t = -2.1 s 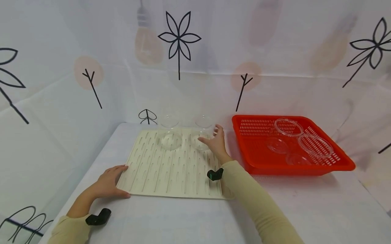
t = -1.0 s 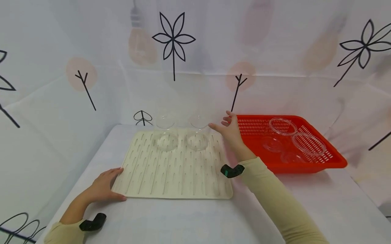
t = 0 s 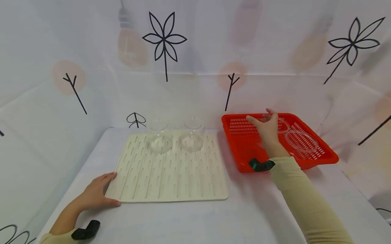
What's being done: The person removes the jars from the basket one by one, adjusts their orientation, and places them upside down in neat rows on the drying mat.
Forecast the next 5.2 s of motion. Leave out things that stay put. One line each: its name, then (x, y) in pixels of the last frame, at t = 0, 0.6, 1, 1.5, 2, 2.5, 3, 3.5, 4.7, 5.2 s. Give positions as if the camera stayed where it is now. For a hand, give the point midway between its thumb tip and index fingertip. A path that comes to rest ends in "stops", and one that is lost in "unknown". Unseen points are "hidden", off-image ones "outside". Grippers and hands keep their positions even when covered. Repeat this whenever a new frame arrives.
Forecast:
clear plastic jar: (272, 134) (272, 133) (267, 131) (248, 134) (244, 134) (242, 133) (244, 128) (246, 126) (239, 131) (228, 132)
right hand: (264, 112) (282, 113) (283, 118) (263, 131) (258, 132) (254, 128) (256, 122) (260, 121) (249, 126) (237, 127)

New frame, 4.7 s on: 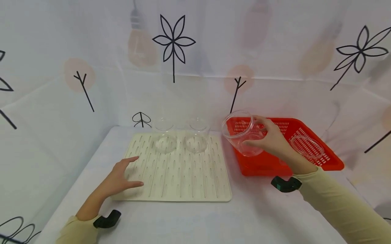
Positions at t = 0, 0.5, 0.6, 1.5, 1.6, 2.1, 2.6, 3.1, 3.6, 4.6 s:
clear plastic jar: (244, 134) (233, 134) (232, 135) (221, 138) (219, 138) (215, 141) (216, 141) (214, 139) (213, 137) (211, 133)
left hand: (146, 171) (171, 158) (175, 156) (205, 143) (206, 142) (209, 142) (211, 142) (207, 142) (202, 139) (197, 135)
right hand: (254, 129) (243, 130) (241, 130) (226, 137) (224, 138) (218, 143) (218, 144) (228, 132) (235, 133) (222, 145)

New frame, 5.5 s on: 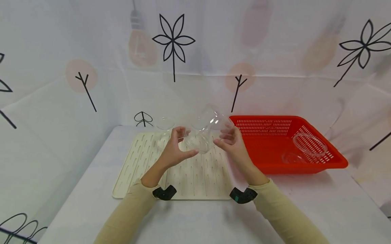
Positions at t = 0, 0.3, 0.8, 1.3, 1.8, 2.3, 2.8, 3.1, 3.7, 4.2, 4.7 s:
clear plastic jar: (208, 131) (207, 131) (204, 133) (199, 131) (190, 133) (184, 141) (170, 153) (164, 157) (159, 161) stops
left hand: (197, 140) (197, 143) (198, 146) (179, 150) (159, 161) (142, 172) (131, 183) (127, 186) stops
right hand: (225, 133) (224, 132) (219, 131) (212, 129) (203, 132) (194, 139) (183, 147) (177, 151) (174, 155) (187, 146) (205, 134)

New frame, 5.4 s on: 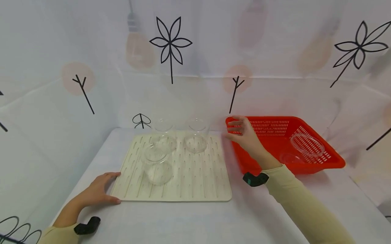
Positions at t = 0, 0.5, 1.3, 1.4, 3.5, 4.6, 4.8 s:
clear plastic jar: (301, 150) (301, 150) (301, 150) (301, 150) (264, 139) hidden hidden
right hand: (234, 125) (259, 117) (287, 115) (294, 115) (278, 136) unknown

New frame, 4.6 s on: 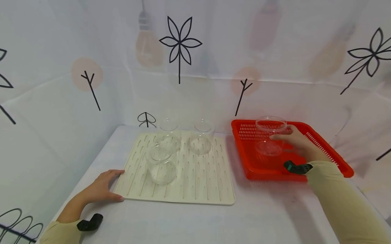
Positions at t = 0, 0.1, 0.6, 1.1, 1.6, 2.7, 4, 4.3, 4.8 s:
clear plastic jar: hidden hidden (266, 133) (261, 136) (256, 135) (243, 135) (226, 141) (227, 142) (226, 138)

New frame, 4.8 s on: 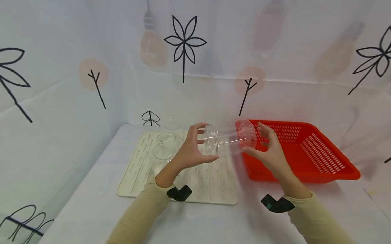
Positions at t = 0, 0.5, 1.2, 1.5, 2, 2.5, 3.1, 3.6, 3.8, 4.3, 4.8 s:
clear plastic jar: (230, 138) (232, 136) (231, 135) (229, 135) (224, 134) (224, 131) (219, 138) (215, 149) (213, 153) (207, 160) (205, 162)
left hand: (219, 141) (217, 139) (216, 141) (215, 143) (216, 148) (203, 142) (168, 139) (155, 152) (152, 158) (145, 170) (140, 177)
right hand: (257, 135) (254, 146) (249, 143) (248, 138) (242, 134) (241, 131) (232, 139) (228, 147) (227, 150) (223, 157) (220, 161)

